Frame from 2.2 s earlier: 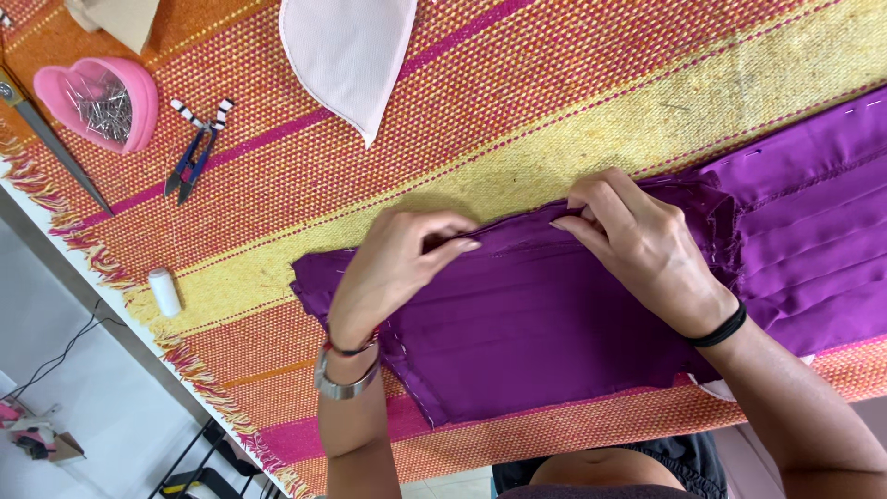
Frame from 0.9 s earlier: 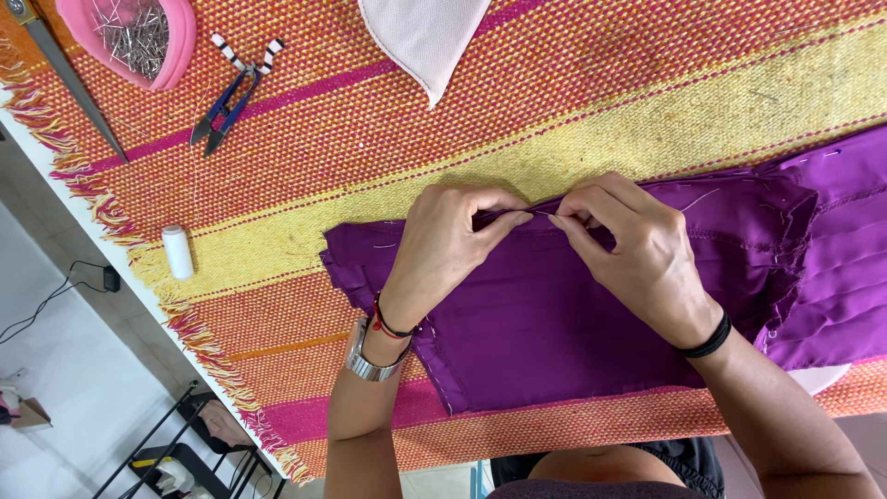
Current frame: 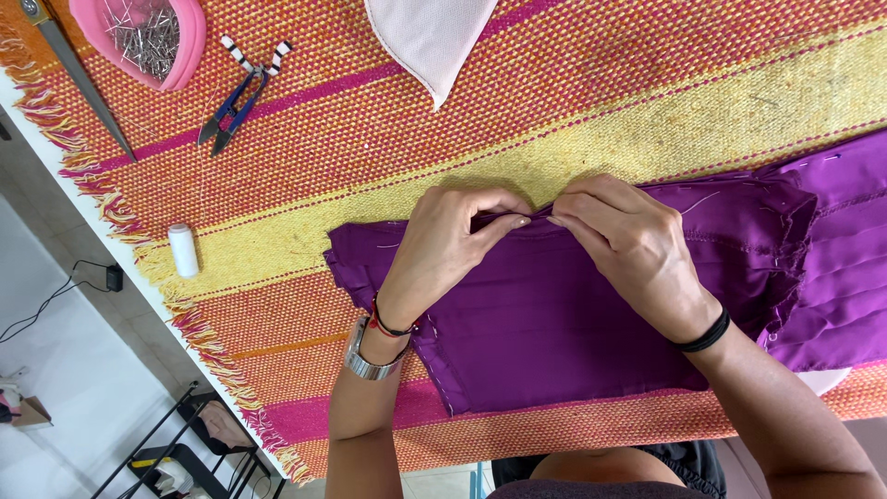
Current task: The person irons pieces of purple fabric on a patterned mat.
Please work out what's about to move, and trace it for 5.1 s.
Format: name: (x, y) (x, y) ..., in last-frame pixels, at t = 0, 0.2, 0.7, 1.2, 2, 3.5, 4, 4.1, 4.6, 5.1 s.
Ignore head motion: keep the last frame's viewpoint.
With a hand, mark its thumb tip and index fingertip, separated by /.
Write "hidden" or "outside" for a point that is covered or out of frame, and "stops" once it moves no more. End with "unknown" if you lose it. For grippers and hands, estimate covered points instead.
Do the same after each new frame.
purple pleated fabric piece: (721, 277) (720, 277) (721, 278) (695, 279) (682, 277) (654, 282) (623, 288) (620, 289) (593, 292) (567, 282)
left hand: (531, 220)/(533, 220) (523, 218)/(533, 216) (506, 231)/(512, 208) (493, 224)/(493, 221) (489, 228)/(480, 230) (416, 243)/(418, 233) (389, 251)/(395, 229) (384, 251)/(391, 233) (386, 248)/(389, 234) (384, 261)/(364, 223)
right hand: (555, 213)/(554, 208) (554, 213)/(553, 209) (545, 213)/(555, 209) (504, 224)/(511, 218) (514, 218)/(511, 230) (487, 226)/(495, 223) (452, 224)/(458, 222) (451, 225)/(458, 222) (402, 236)/(410, 231) (389, 238)/(396, 230)

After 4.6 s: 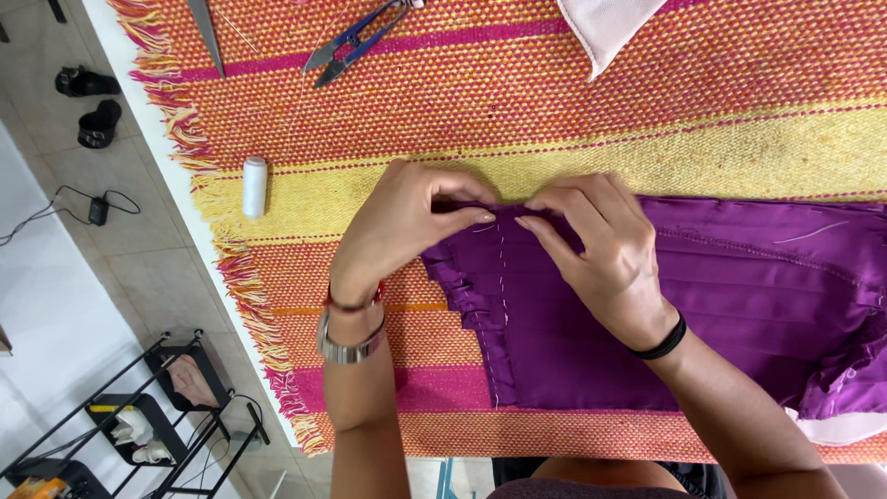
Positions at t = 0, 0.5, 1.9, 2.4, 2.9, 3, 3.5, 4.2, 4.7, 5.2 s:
purple pleated fabric piece: (755, 302) (733, 295) (723, 291) (728, 293) (729, 291) (728, 292) (727, 293) (730, 295) (749, 305) (828, 313)
metal sewing pin: hidden hidden hidden (510, 209) (514, 208) (531, 204) (511, 204) (511, 214) hidden hidden
left hand: (499, 221)/(504, 207) (490, 236)/(478, 190) (497, 205)/(495, 204) (500, 207)/(498, 204) (494, 203)/(496, 204) (494, 203)/(496, 205) (499, 212)/(496, 204) (496, 213)/(501, 209) (498, 214)/(504, 213) (534, 238)/(526, 219)
right hand: (521, 211)/(536, 207) (495, 211)/(509, 205) (513, 211)/(532, 207) (510, 206)/(524, 208) (533, 209)/(538, 215) (545, 207)/(552, 212) (530, 204)/(532, 216) (522, 209)/(525, 211) (517, 221)/(532, 208) outside

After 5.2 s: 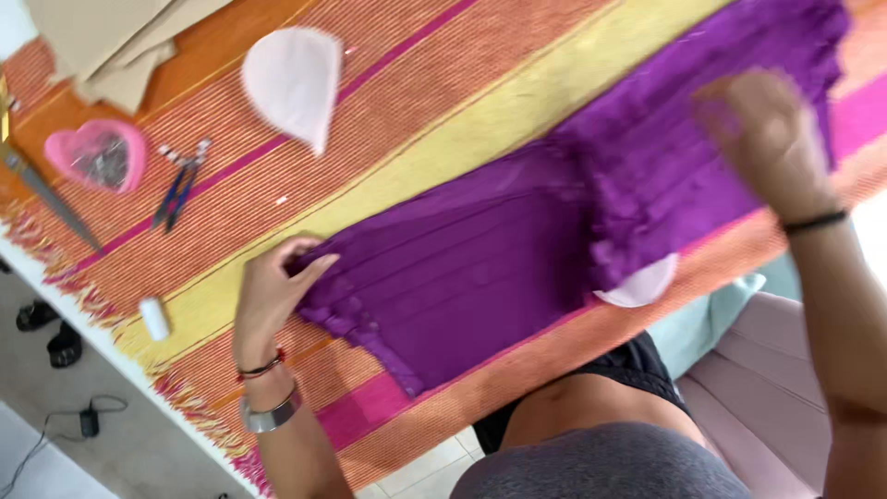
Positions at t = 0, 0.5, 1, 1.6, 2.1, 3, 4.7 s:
purple pleated fabric piece: (582, 215) (552, 223) (547, 218) (517, 186) (525, 152) (510, 202) (521, 197)
left hand: (333, 260)/(328, 251) (350, 260)/(328, 251) (344, 274)/(340, 262) (157, 423)/(153, 406) (325, 491)/(326, 468) (468, 387)/(471, 358) (366, 423)/(344, 416)
right hand: (705, 104)/(704, 99) (733, 48)/outside (729, 37)/(775, 12) (707, 13)/(701, 12) outside (813, 156)/(855, 131) (834, 106)/(823, 118)

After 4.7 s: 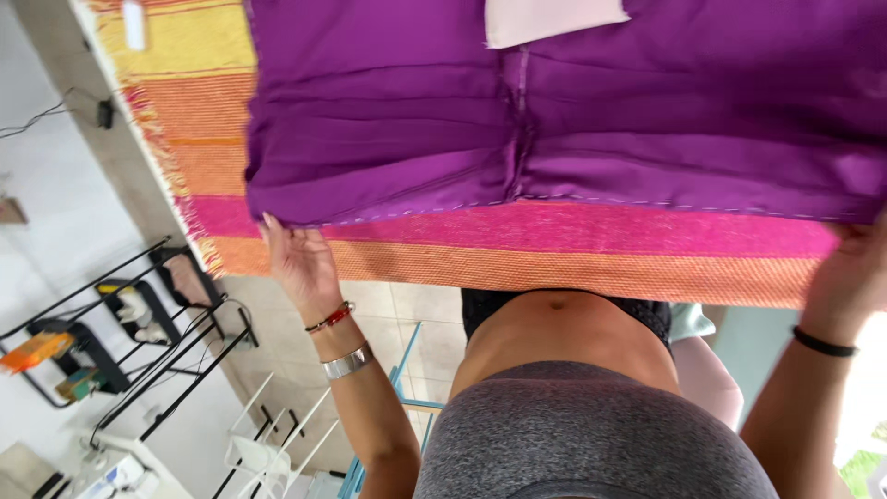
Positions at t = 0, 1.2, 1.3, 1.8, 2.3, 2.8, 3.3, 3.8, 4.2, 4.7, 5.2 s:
purple pleated fabric piece: (521, 104) (545, 118) (545, 118) (575, 95) (567, 89) (557, 93) (540, 89) (551, 91) (534, 98) (517, 103) (510, 90)
left hand: (278, 218)/(265, 204) (466, 180)/(463, 163) (612, 198)/(633, 155) (706, 175)/(722, 105) (656, 118)/(641, 51) (661, 67)/(639, 4) (665, 70)/(640, 3) (663, 131)/(664, 66) (634, 130)/(631, 72) (539, 162)/(509, 161) (519, 158)/(504, 157)
right hand: outside/(872, 210) outside outside outside outside outside (697, 161)/(754, 103) (847, 195)/(877, 210) (831, 192)/(858, 206) (838, 197)/(855, 215) (845, 196)/(873, 213)

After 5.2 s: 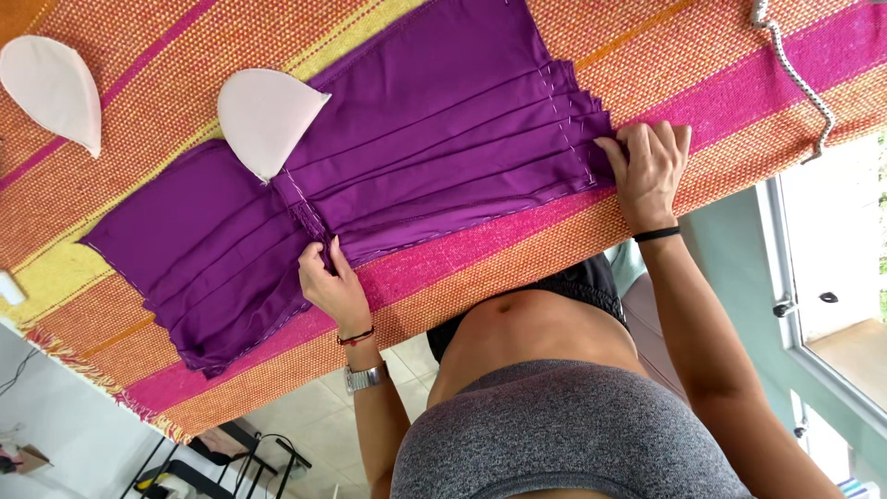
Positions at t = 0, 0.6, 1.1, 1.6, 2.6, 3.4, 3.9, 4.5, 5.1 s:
white and pink iron: hidden hidden hidden hidden (376, 269) (405, 220) (396, 206) (402, 198) (275, 285)
left hand: (334, 239)/(320, 245) (475, 235)/(476, 213) (533, 240)/(539, 200) (476, 203)/(459, 160) (429, 192)/(404, 153) (443, 159)/(426, 116) (442, 159)/(425, 115) (415, 169)/(405, 117) (367, 189)/(337, 154)
right hand: (594, 138)/(621, 140) (575, 198)/(553, 190) (727, 96)/(774, 85) unknown

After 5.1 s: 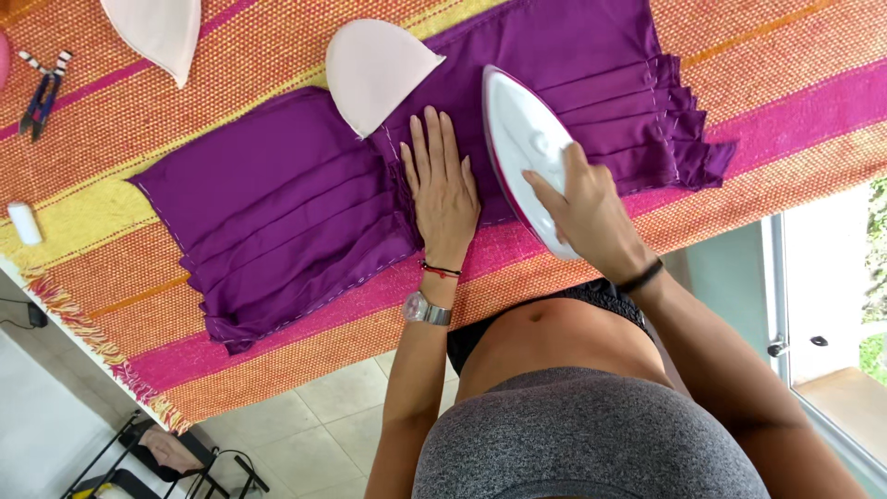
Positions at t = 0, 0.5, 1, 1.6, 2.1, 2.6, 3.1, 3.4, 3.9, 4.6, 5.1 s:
white and pink iron: (538, 159) (553, 146) (579, 133) (576, 124) (455, 171) (506, 154) (451, 181) (471, 181) (532, 143) (496, 135) (542, 110)
left hand: (465, 156)/(447, 114) (465, 156)/(446, 114) (465, 156)/(446, 114) (371, 193)/(367, 152) (391, 182)/(386, 140) (388, 181)/(380, 140) (378, 184)/(370, 141) (385, 182)/(385, 138) (386, 187)/(386, 142) (402, 148)/(398, 97) (409, 154)/(403, 99)
right hand: (520, 178)/(547, 181) (543, 158)/(571, 167) (569, 139)/(597, 150) (561, 159)/(595, 147) (448, 197)/(474, 183) (488, 180)/(521, 182) (444, 203)/(471, 193) (453, 209)/(484, 187) (513, 173)/(550, 161) (477, 147)/(510, 139) (533, 115)/(561, 119)

